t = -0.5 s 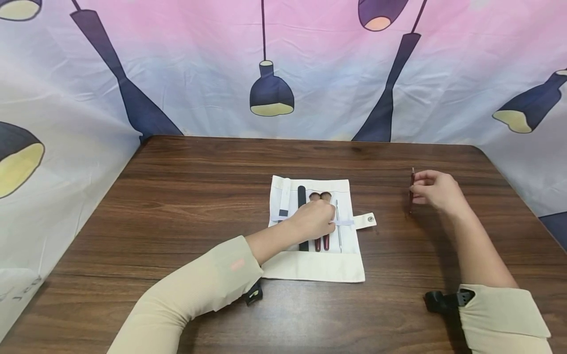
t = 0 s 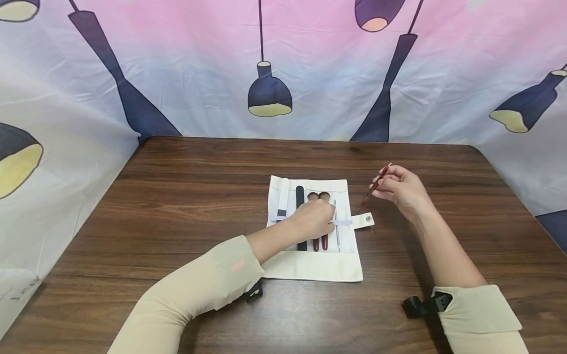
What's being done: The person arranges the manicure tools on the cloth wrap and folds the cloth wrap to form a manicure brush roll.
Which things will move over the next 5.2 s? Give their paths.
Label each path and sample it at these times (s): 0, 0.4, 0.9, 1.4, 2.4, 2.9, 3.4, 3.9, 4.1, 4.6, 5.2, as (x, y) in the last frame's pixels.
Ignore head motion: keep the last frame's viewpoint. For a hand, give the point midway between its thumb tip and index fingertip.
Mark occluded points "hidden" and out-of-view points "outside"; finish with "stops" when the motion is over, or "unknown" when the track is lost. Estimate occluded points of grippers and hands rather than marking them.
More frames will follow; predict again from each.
thin red manicure tool: (377, 184) (355, 192) (348, 200) (346, 211) (346, 223) (346, 223) (346, 223) (342, 210) (333, 200) (312, 191) (312, 191)
left hand: (322, 225) (328, 222) (331, 223) (331, 225) (328, 218) (276, 172) (269, 176) (251, 194) (244, 217) (245, 262) (255, 260)
right hand: (374, 178) (351, 186) (341, 194) (339, 204) (344, 206) (362, 239) (351, 274) (367, 250) (371, 219) (354, 189) (345, 234)

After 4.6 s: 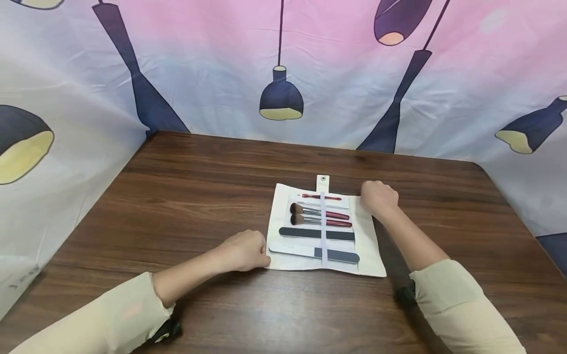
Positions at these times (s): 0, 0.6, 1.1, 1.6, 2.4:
white cloth tool wrap with snap tab: (323, 229) (323, 229) (322, 229) (323, 222) (323, 217)
left hand: (252, 263) (262, 262) (260, 259) (265, 239) (267, 222)
right hand: (361, 196) (352, 241) (365, 274) (366, 249) (360, 225)

